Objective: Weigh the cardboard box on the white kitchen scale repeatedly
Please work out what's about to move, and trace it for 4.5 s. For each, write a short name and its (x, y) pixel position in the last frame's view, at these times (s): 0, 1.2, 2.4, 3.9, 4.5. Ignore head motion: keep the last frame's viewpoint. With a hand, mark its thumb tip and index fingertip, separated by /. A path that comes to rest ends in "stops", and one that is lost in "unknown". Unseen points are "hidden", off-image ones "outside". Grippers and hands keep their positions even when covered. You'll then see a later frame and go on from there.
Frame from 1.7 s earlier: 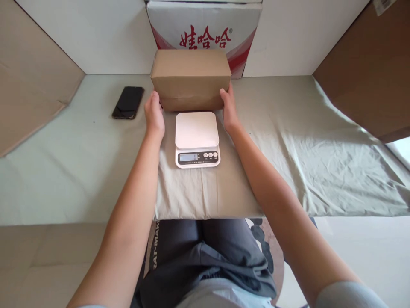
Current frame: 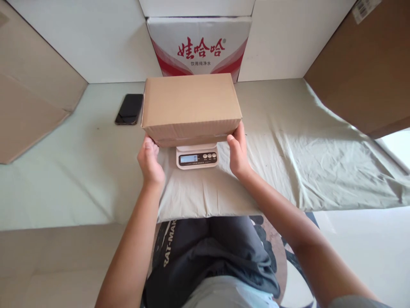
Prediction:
left hand: (147, 141)/(158, 128) (136, 140)/(145, 123) (124, 139)/(147, 121) (124, 135)/(151, 121) (131, 137)/(154, 123)
right hand: (228, 135)/(226, 110) (239, 129)/(238, 108) (247, 120)/(240, 113) (245, 120)/(235, 112) (243, 121)/(234, 112)

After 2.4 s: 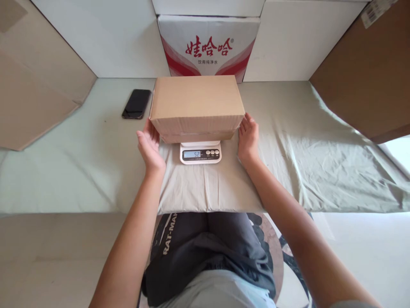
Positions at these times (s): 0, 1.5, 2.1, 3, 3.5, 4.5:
small brown cardboard box: (197, 108) (197, 108) (197, 108) (199, 98) (198, 78) (198, 86)
left hand: (131, 131)/(154, 115) (132, 127)/(158, 116) (138, 129)/(160, 118) (139, 115)/(164, 107) (150, 78)/(172, 84) (139, 82)/(158, 77)
right hand: (251, 119)/(244, 112) (249, 119)/(240, 111) (247, 120)/(239, 111) (250, 117)/(235, 94) (234, 81)/(226, 71) (233, 88)/(226, 82)

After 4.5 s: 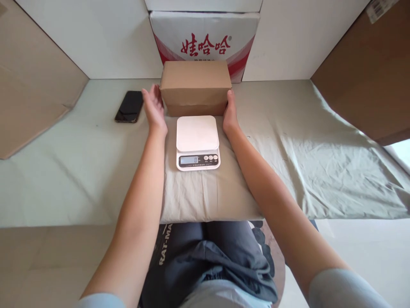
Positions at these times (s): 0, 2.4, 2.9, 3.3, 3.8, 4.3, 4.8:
small brown cardboard box: (195, 87) (193, 77) (197, 98) (197, 111) stops
left hand: (132, 84)/(153, 78) (140, 84)/(161, 75) (128, 145)/(163, 124) (137, 149)/(159, 124) (141, 144)/(160, 123) (129, 146)/(153, 120) (100, 140)/(131, 113)
right hand: (232, 89)/(224, 82) (232, 76)/(230, 69) (245, 125)/(237, 102) (237, 136)/(231, 111) (237, 135)/(231, 111) (244, 133)/(239, 107) (258, 126)/(253, 108)

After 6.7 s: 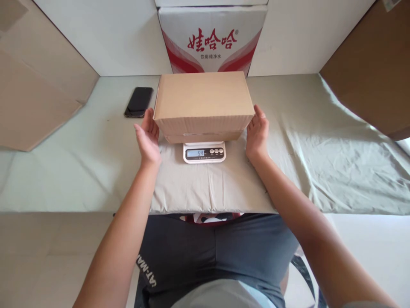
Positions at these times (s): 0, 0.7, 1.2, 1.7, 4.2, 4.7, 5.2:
small brown cardboard box: (204, 106) (204, 106) (204, 106) (204, 106) (203, 82) (203, 82) (201, 71)
left hand: (125, 122)/(153, 109) (128, 124)/(156, 110) (126, 124)/(156, 110) (142, 129)/(164, 115) (165, 84)/(176, 87) (164, 84)/(175, 86) (158, 80)/(173, 83)
right hand: (263, 112)/(253, 103) (263, 113)/(253, 102) (265, 113)/(254, 102) (259, 115)/(244, 100) unknown

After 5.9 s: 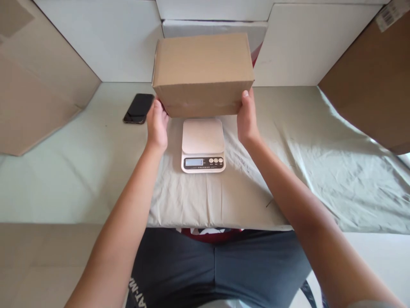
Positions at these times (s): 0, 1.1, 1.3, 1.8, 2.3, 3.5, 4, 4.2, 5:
small brown cardboard box: (203, 75) (204, 78) (206, 74) (207, 107) (207, 113) stops
left hand: (157, 97)/(170, 93) (161, 87)/(174, 91) (146, 107)/(171, 98) (153, 145)/(172, 129) (152, 146)/(170, 131) (154, 144)/(169, 127) (139, 143)/(150, 121) (136, 141)/(149, 120) (127, 137)/(152, 121)
right hand: (246, 86)/(233, 71) (233, 89)/(229, 83) (245, 109)/(240, 86) (240, 149)/(243, 118) unknown

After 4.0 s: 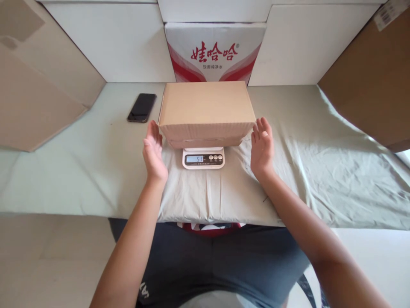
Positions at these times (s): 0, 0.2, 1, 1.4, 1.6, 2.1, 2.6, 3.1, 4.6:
left hand: (143, 141)/(153, 120) (140, 138)/(152, 119) (132, 135)/(155, 120) (132, 134)/(157, 120) (135, 131)/(158, 120) (134, 130)/(159, 118) (137, 128)/(161, 118) (139, 128)/(160, 118) (150, 134)/(170, 123)
right hand: (261, 132)/(260, 116) (260, 131)/(259, 118) (266, 127)/(258, 120) (265, 127)/(258, 120) (265, 127)/(257, 121) (265, 126)/(253, 120) (265, 125)/(252, 121) (262, 125)/(248, 121) (247, 138)/(232, 120)

